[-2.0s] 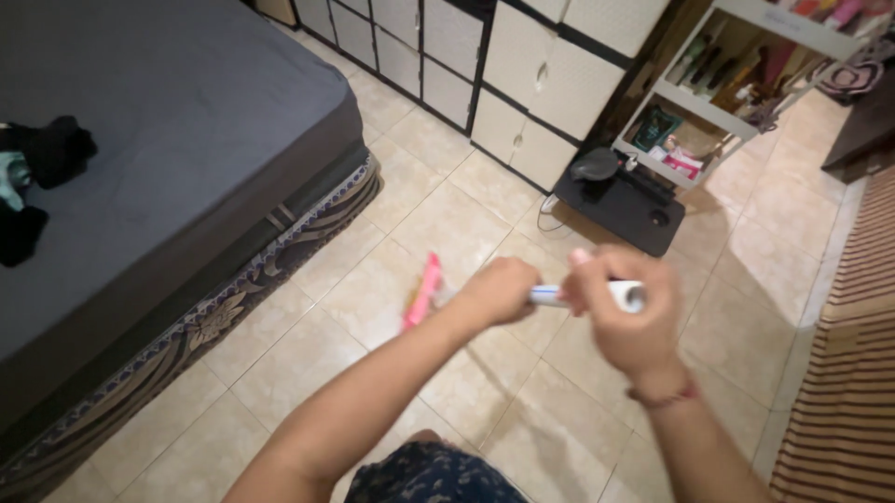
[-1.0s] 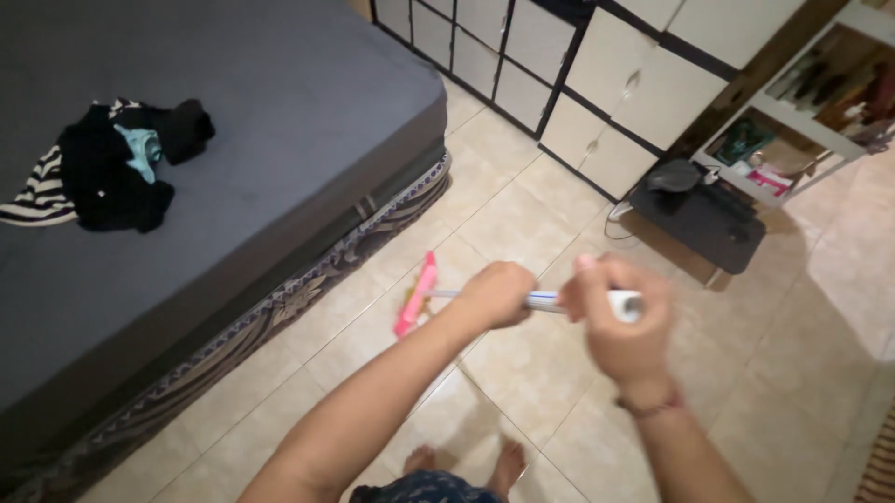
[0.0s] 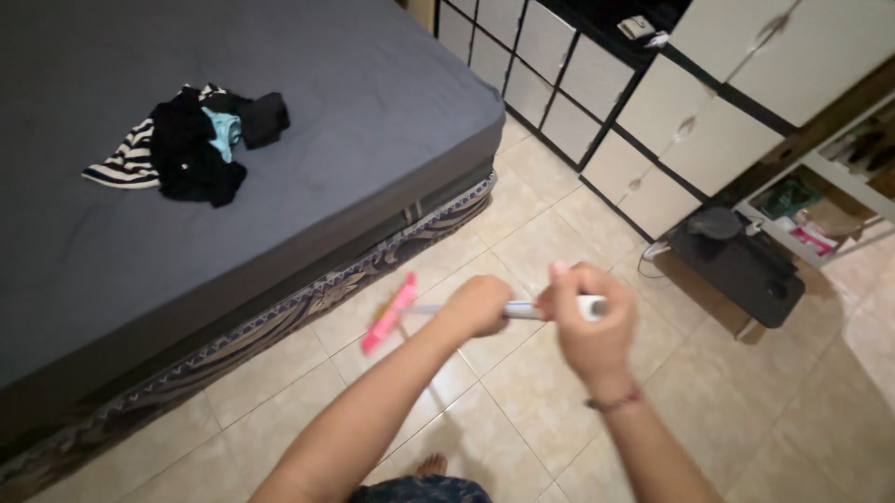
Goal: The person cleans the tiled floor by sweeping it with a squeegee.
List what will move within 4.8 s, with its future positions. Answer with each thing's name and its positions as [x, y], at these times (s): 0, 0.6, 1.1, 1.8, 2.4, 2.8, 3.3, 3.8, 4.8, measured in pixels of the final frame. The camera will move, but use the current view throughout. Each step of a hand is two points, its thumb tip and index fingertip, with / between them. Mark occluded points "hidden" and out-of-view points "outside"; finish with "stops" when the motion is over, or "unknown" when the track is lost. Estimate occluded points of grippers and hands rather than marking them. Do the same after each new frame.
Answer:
long-handled squeegee with pink head: [515, 309] [605, 386] [653, 461] outside outside outside outside outside outside
left hand: [500, 320]/[500, 317] [582, 385]/[584, 377] [620, 444]/[619, 439] outside outside outside outside outside outside
right hand: [556, 269]/[548, 304] [698, 371]/[697, 396] [741, 462]/outside outside outside outside unknown

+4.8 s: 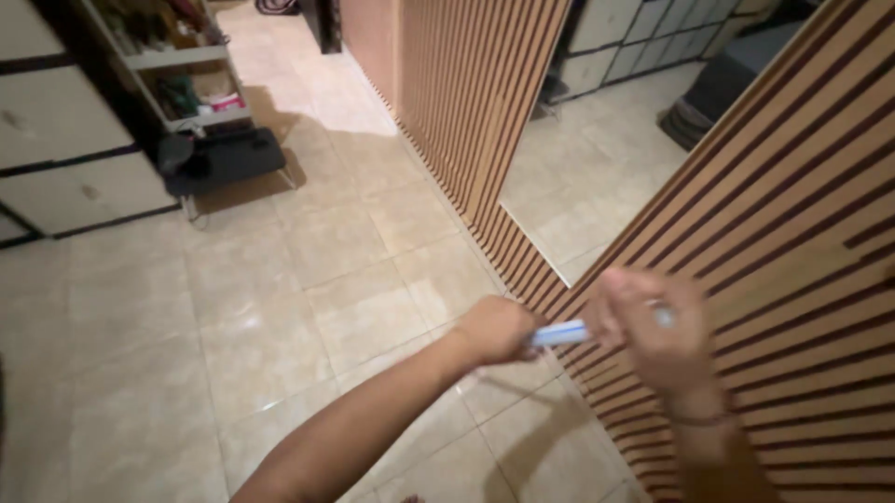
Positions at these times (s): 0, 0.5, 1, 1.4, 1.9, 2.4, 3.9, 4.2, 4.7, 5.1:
long-handled squeegee with pink head: [543, 337] [504, 336] outside outside outside outside outside [574, 501] outside [597, 364]
left hand: [533, 361]/[532, 342] [505, 349]/[502, 336] outside outside outside outside outside [561, 484]/[562, 462] outside [593, 378]/[585, 363]
right hand: [622, 284]/[620, 333] [523, 332]/[522, 358] outside outside outside outside outside outside outside [664, 349]/[651, 382]

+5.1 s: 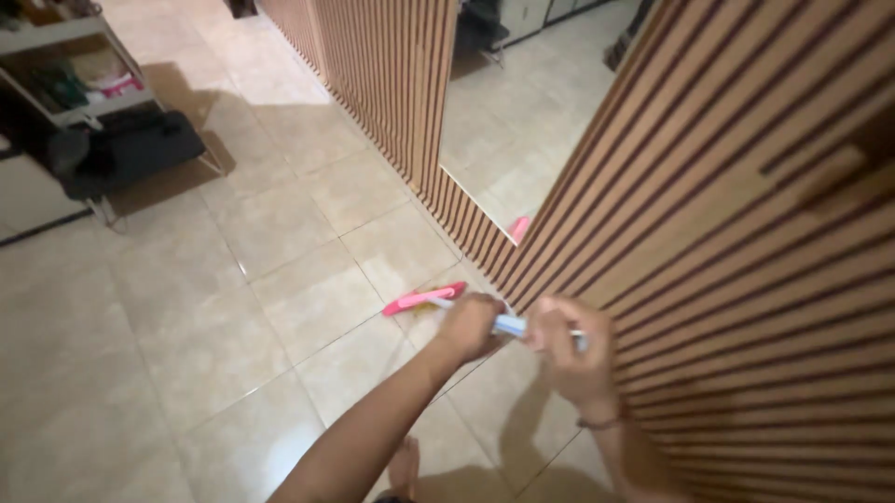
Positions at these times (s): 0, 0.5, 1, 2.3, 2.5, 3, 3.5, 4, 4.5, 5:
long-handled squeegee with pink head: [503, 324] [454, 244] [428, 208] [410, 182] [388, 211] [265, 258] [165, 378] [211, 334] [211, 238] [266, 266]
left hand: [511, 336]/[503, 321] [477, 267]/[472, 263] [449, 234]/[439, 232] [428, 193]/[422, 193] [413, 222]/[404, 232] [305, 253]/[299, 257] [204, 365]/[205, 367] [248, 305]/[238, 296] [258, 257]/[241, 261] [285, 259]/[272, 259]
right hand: [549, 304]/[540, 338] [459, 216]/[463, 243] [436, 178]/[439, 195] [417, 137]/[426, 154] [368, 138]/[396, 170] [229, 222]/[249, 245] [83, 323]/[146, 347] [141, 382]/[187, 366] [121, 97]/[167, 141] [187, 238]/[232, 239]

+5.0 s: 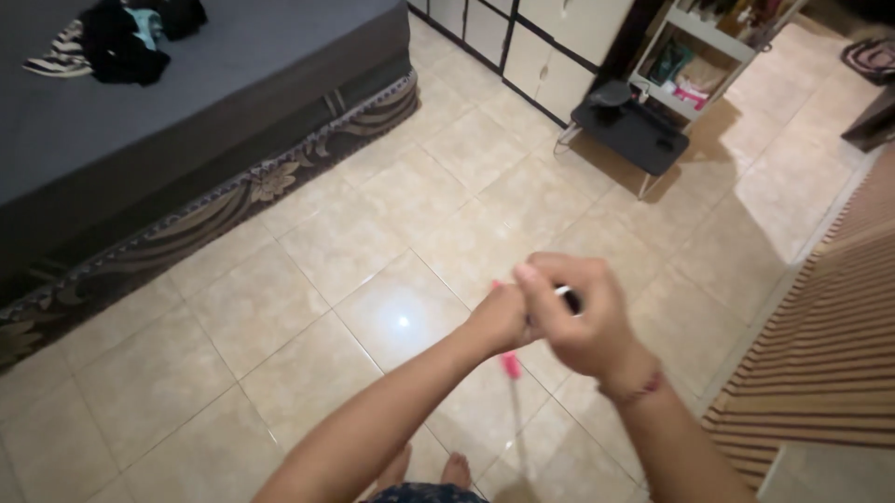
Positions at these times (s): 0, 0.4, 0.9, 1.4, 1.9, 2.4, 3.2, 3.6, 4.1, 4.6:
long-handled squeegee with pink head: [533, 320] [523, 315] [323, 351] [339, 396] [296, 373] [294, 378] [233, 425] [234, 461] outside outside
left hand: [552, 320]/[549, 306] [551, 324]/[554, 309] [343, 351]/[349, 342] [398, 374]/[402, 358] [355, 361]/[356, 343] [334, 368]/[328, 364] [301, 405]/[290, 397] [300, 426]/[294, 425] outside outside
right hand: [528, 272]/[542, 306] [504, 298]/[512, 310] [321, 309]/[325, 358] [245, 382]/[272, 405] [226, 340]/[239, 385] [249, 346]/[272, 399] [81, 375]/[129, 440] [61, 474]/[131, 485] outside outside

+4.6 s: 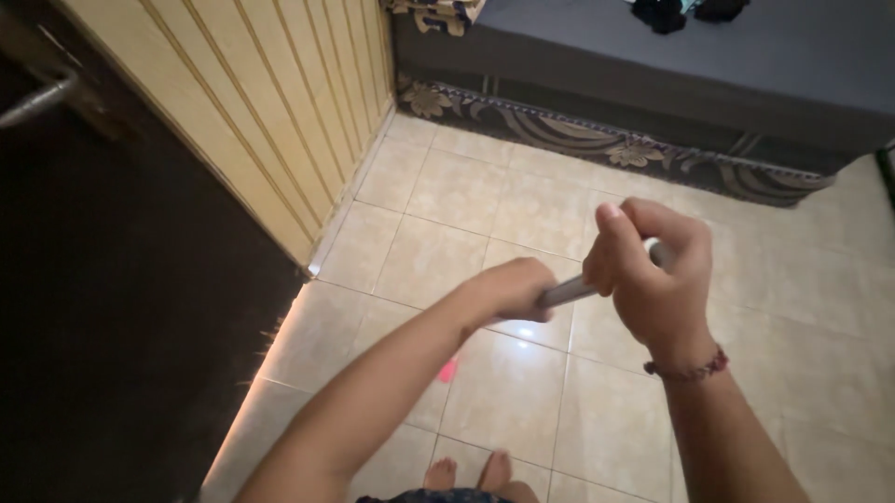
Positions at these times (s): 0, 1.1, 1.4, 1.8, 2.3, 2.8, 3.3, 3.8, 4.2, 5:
long-handled squeegee with pink head: [552, 296] [525, 301] [550, 276] [490, 301] [567, 307] [485, 294] [521, 329] [417, 342] [486, 365] [588, 363]
left hand: [541, 316]/[538, 307] [523, 316]/[518, 306] [545, 295]/[539, 287] [473, 302]/[477, 298] [567, 321]/[561, 321] [477, 300]/[475, 297] [526, 333]/[523, 328] [421, 333]/[417, 330] [522, 345]/[516, 316] [596, 369]/[591, 352]
right hand: [608, 215]/[609, 266] [544, 223]/[549, 270] [590, 171]/[594, 223] [537, 263]/[530, 299] [588, 218]/[595, 263] [522, 262]/[516, 296] [560, 241]/[562, 284] [433, 319]/[437, 355] [444, 315]/[469, 341] [591, 304]/[603, 341]

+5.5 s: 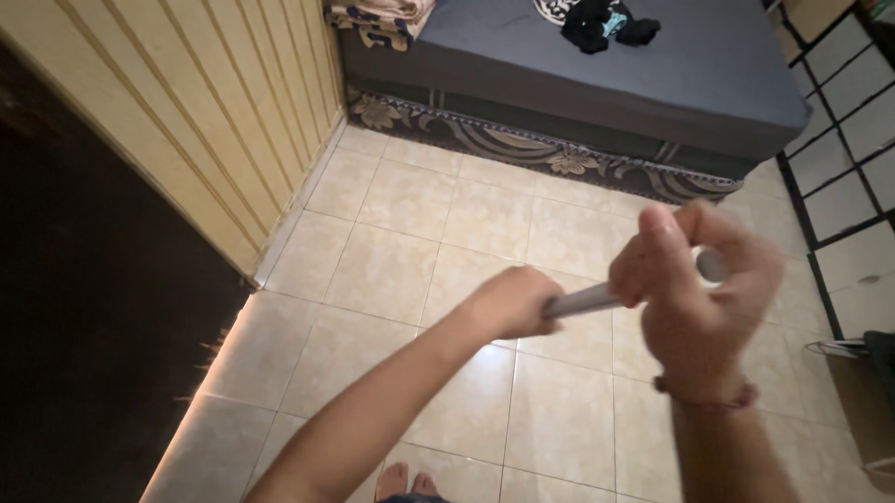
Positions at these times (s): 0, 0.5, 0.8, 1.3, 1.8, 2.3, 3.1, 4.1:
long-handled squeegee with pink head: [557, 307] [514, 323] [500, 325] [452, 213] [421, 202] [474, 219] [475, 208] [386, 173]
left hand: [549, 328]/[544, 317] [509, 342]/[504, 335] [539, 321]/[537, 311] [452, 240]/[457, 235] [424, 227]/[423, 226] [511, 226]/[513, 211] [472, 240]/[473, 238] [379, 198]/[382, 196]
right hand: [645, 226]/[631, 269] [538, 264]/[540, 309] [459, 282]/[475, 303] [481, 122]/[484, 155] [438, 134]/[434, 165] [445, 161]/[458, 182] [489, 138]/[489, 175] [402, 130]/[402, 152]

